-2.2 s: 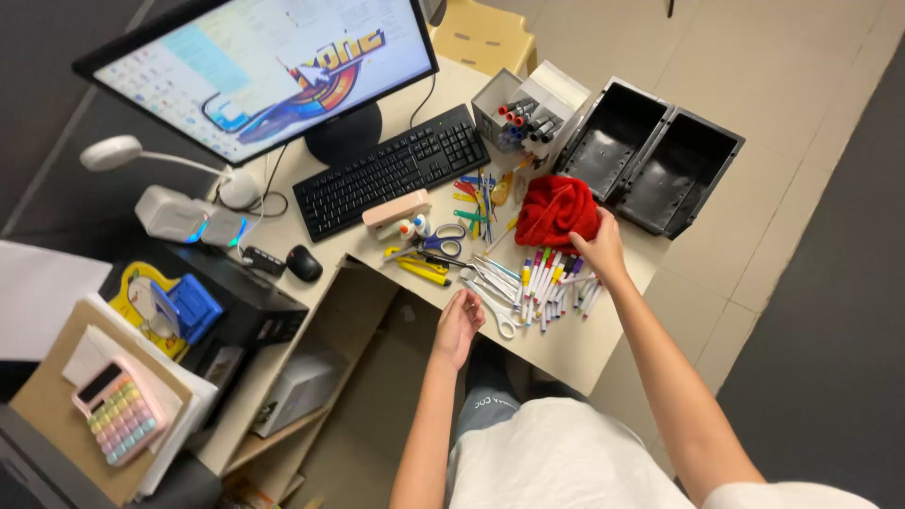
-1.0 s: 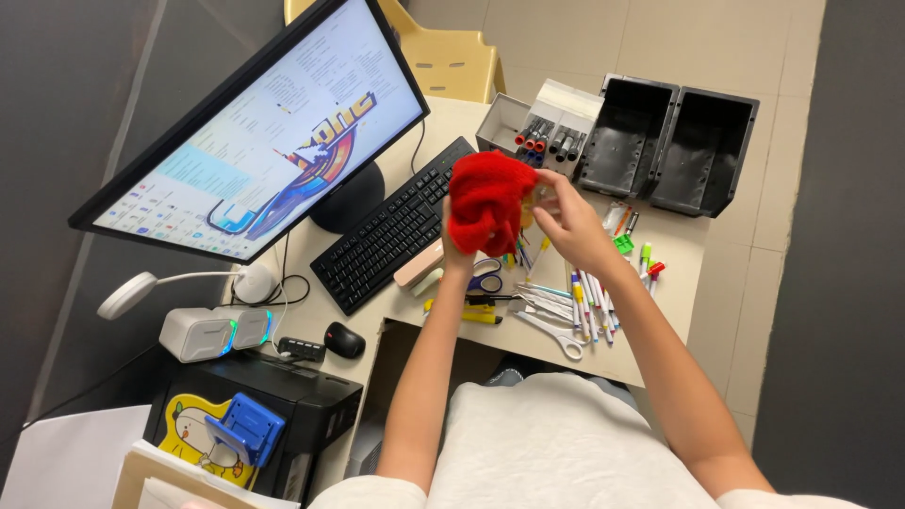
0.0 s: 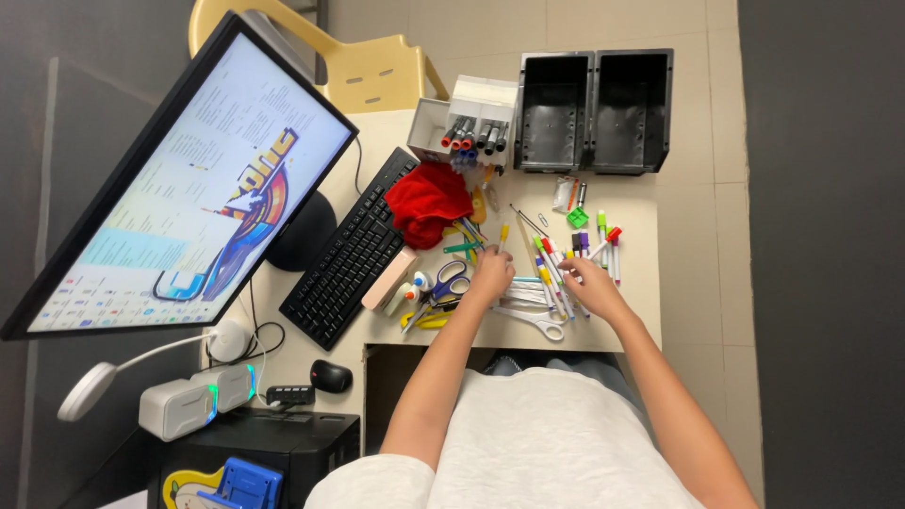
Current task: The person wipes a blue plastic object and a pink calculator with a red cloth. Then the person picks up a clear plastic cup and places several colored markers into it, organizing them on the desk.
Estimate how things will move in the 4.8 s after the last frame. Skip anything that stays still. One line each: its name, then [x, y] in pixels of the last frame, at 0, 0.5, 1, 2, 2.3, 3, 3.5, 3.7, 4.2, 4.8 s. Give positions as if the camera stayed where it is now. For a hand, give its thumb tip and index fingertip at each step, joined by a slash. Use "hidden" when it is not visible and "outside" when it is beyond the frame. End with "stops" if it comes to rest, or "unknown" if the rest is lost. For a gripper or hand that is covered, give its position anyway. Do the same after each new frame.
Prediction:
bunch of colored markers: [571, 271] [579, 261] [579, 265] [627, 264] [633, 263] [621, 265] [594, 264] [588, 264] stops
left hand: [510, 267]/[510, 259] [517, 259]/[512, 239] [554, 301]/[546, 284] [593, 283]/[585, 272] [628, 275]/[619, 262] [586, 288]/[568, 276] [573, 284]/[559, 269] [563, 276]/[528, 260] [561, 274]/[536, 253] [552, 273]/[528, 261]
right hand: [564, 275]/[561, 265] [572, 280]/[569, 272] [570, 282]/[570, 263] [639, 281]/[628, 262] [664, 273]/[652, 258] [611, 293]/[597, 283] [600, 252]/[610, 236] [590, 251]/[620, 221] [593, 257]/[601, 222] [601, 260]/[608, 230]

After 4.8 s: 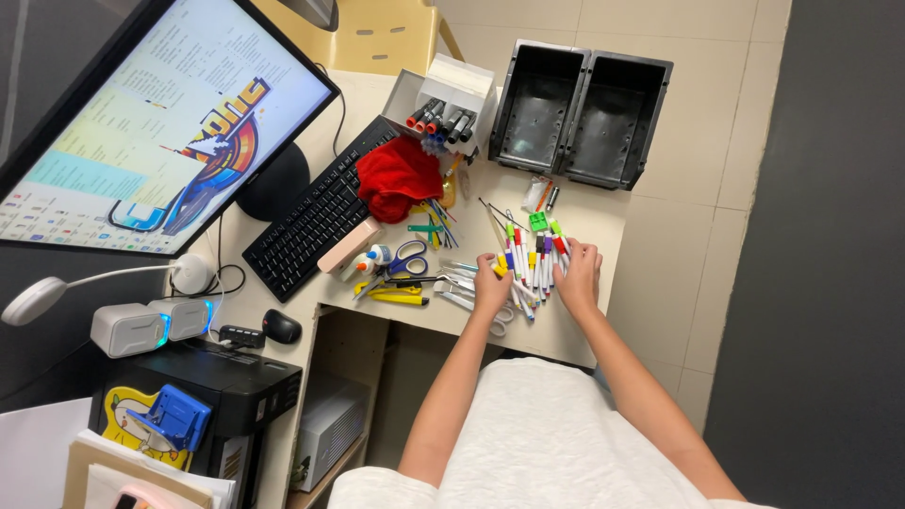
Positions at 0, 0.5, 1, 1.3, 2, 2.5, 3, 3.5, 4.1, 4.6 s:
red cloth: [399, 177] [399, 177] [399, 177] [399, 177] [389, 180] [281, 228] [492, 231] [645, 236] [635, 229] [562, 213]
left hand: [512, 271]/[491, 255] [525, 272]/[497, 252] [525, 283]/[501, 251] [512, 271]/[491, 244] [390, 194]/[393, 183] [299, 224]/[262, 184] [484, 317]/[421, 231] [533, 241]/[533, 182] [456, 202]/[444, 179] [433, 198]/[437, 197]
right hand: [556, 268]/[568, 239] [548, 263]/[572, 246] [556, 274]/[573, 261] [555, 270]/[574, 254] [453, 267]/[452, 235] [424, 254]/[416, 222] [518, 235]/[506, 218] [636, 256]/[628, 221] [631, 244]/[630, 216] [533, 194]/[543, 167]

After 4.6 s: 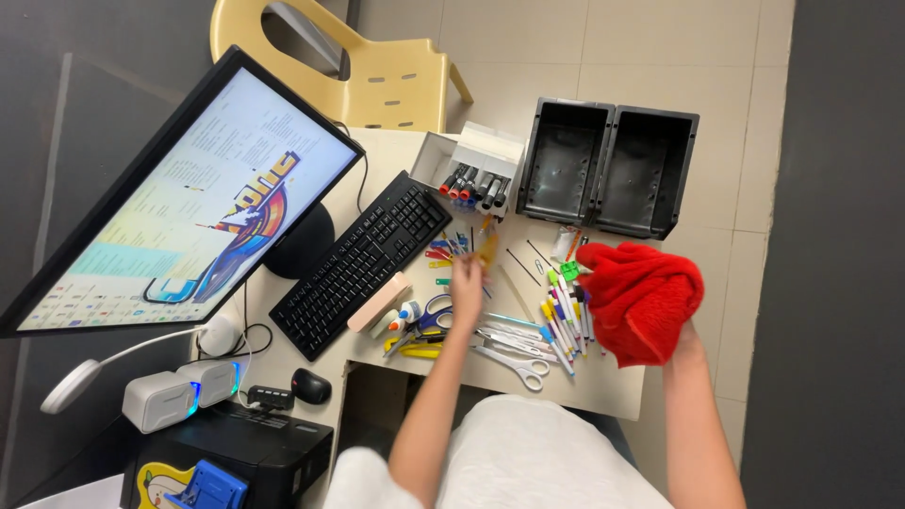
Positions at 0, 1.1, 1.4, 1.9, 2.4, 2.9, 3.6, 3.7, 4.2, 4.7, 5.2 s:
red cloth: [641, 297] [544, 336] [518, 341] [643, 278] [672, 305] [651, 319] [519, 367] [495, 383] [384, 475] [319, 461] [281, 474]
blue hole punch: [212, 488] [212, 488] [212, 488] [212, 488] [212, 488] [212, 488] [212, 488] [212, 488] [212, 488] [224, 467] [229, 480]
yellow correction tape dispenser: [485, 250] [506, 301] [485, 309] [473, 319] [474, 308] [464, 291] stops
left hand: [477, 259]/[479, 257] [518, 321]/[515, 295] [480, 312]/[489, 296] [470, 309]/[462, 309] [494, 310]/[481, 296] [526, 310]/[530, 304] [470, 382]/[467, 370] [448, 406]/[442, 393] outside [237, 458]/[240, 449] [259, 472]/[264, 462]
right hand: [602, 271]/[606, 240] [550, 298]/[542, 291] [525, 322]/[510, 296] [602, 296]/[594, 274] [710, 286]/[682, 265] [670, 303]/[649, 284] [519, 333]/[492, 339] [491, 348]/[467, 359] [361, 439]/[350, 459] [307, 432]/[298, 441] [271, 462]/[263, 431]

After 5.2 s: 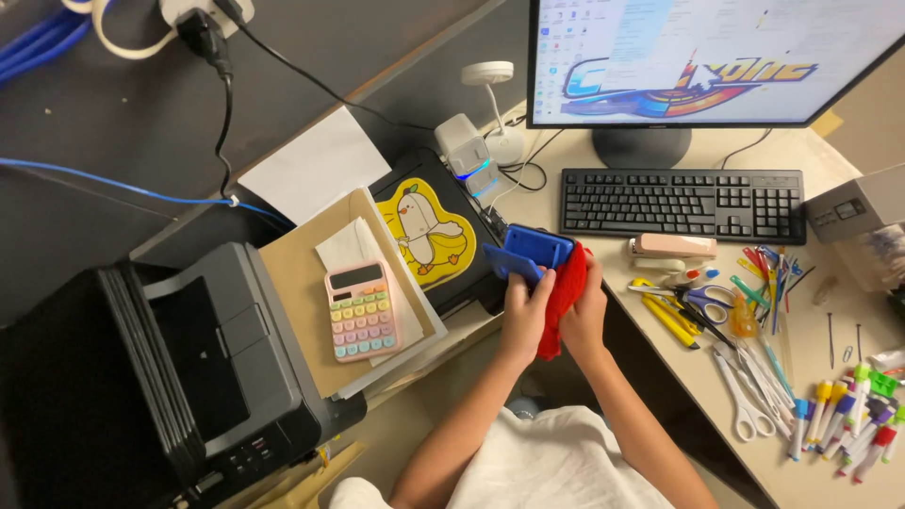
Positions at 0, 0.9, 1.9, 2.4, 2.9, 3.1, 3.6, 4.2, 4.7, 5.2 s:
red cloth: [564, 293] [589, 292] [611, 328] [578, 321] [579, 330] [562, 349] [607, 328] [601, 297] [604, 322] [609, 361]
blue hole punch: [527, 254] [539, 274] [569, 286] [553, 274] [570, 274] [568, 283] [563, 296] [538, 298] [559, 348] [557, 333]
left hand: [548, 274]/[545, 271] [539, 289]/[538, 282] [544, 279]/[571, 281] [541, 283]/[543, 263] [541, 282]/[548, 251] [537, 283]/[547, 259] [547, 298]/[552, 258] [532, 288]/[526, 278] [554, 344]/[548, 323] [563, 327]/[556, 250]
right hand: [554, 277]/[579, 249] [571, 263]/[586, 232] [630, 274]/[620, 254] [560, 304]/[591, 260] [563, 316]/[611, 276] [553, 325]/[574, 287] [607, 295]/[600, 256] [586, 330]/[602, 254] [613, 330]/[596, 271] [583, 336]/[578, 301]

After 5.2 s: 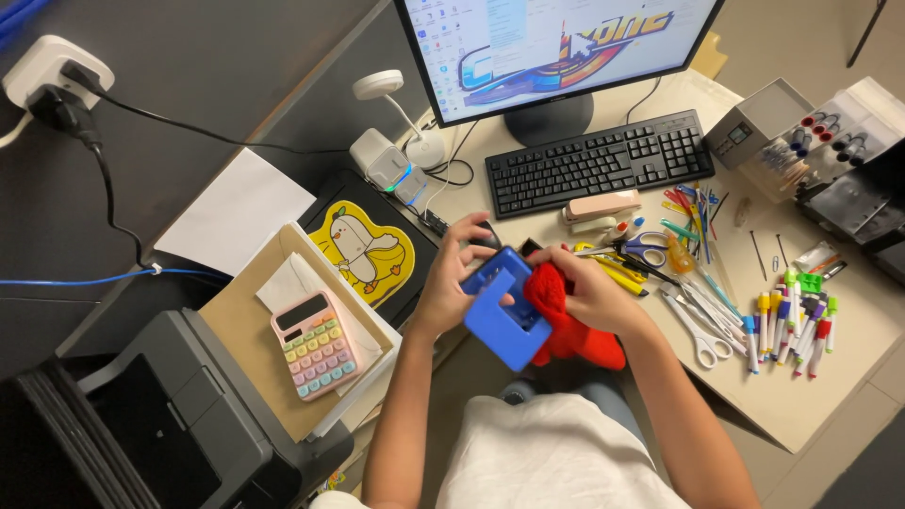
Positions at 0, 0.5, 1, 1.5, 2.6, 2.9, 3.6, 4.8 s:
red cloth: [566, 322] [546, 288] [567, 310] [555, 299] [567, 279] [561, 280] [551, 293] [544, 274]
blue hole punch: [506, 308] [501, 277] [505, 292] [505, 303] [506, 275] [503, 262] [511, 268] [509, 273]
left hand: [511, 301]/[488, 230] [475, 263]/[486, 243] [495, 278]/[494, 250] [504, 295]/[504, 254] [493, 263]/[485, 242] [473, 248]/[481, 237] [491, 257]/[494, 242] [492, 262]/[494, 251]
right hand: [536, 305]/[524, 273] [539, 282]/[539, 243] [545, 287]/[535, 252] [548, 291]/[537, 270] [556, 265]/[550, 230] [549, 270]/[550, 216] [553, 267]/[535, 217] [537, 264]/[526, 219]

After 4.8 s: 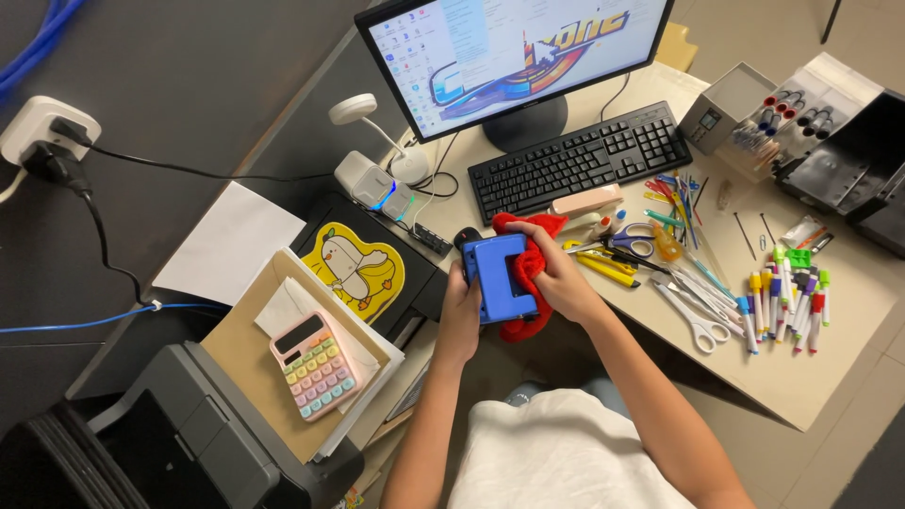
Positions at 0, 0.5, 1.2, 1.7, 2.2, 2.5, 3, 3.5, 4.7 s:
red cloth: [532, 276] [550, 280] [533, 284] [527, 295] [516, 291] [522, 276] [540, 279] [528, 294] [555, 265]
blue hole punch: [499, 279] [501, 279] [498, 277] [496, 274] [475, 248] [475, 246] [504, 260] [505, 245] [516, 270]
left hand: [480, 269]/[483, 258] [478, 269]/[487, 248] [482, 263]/[480, 240] [481, 259]/[482, 241] [455, 246]/[454, 232] [460, 255]/[447, 247] [502, 281]/[465, 223] [517, 277]/[455, 220] [488, 255]/[493, 227]
right hand: [524, 267]/[507, 224] [534, 268]/[519, 228] [509, 287]/[512, 224] [512, 291]/[500, 241] [517, 291]/[509, 246] [519, 272]/[516, 230] [545, 243]/[534, 228] [521, 272]/[540, 223] [545, 260]/[538, 218]

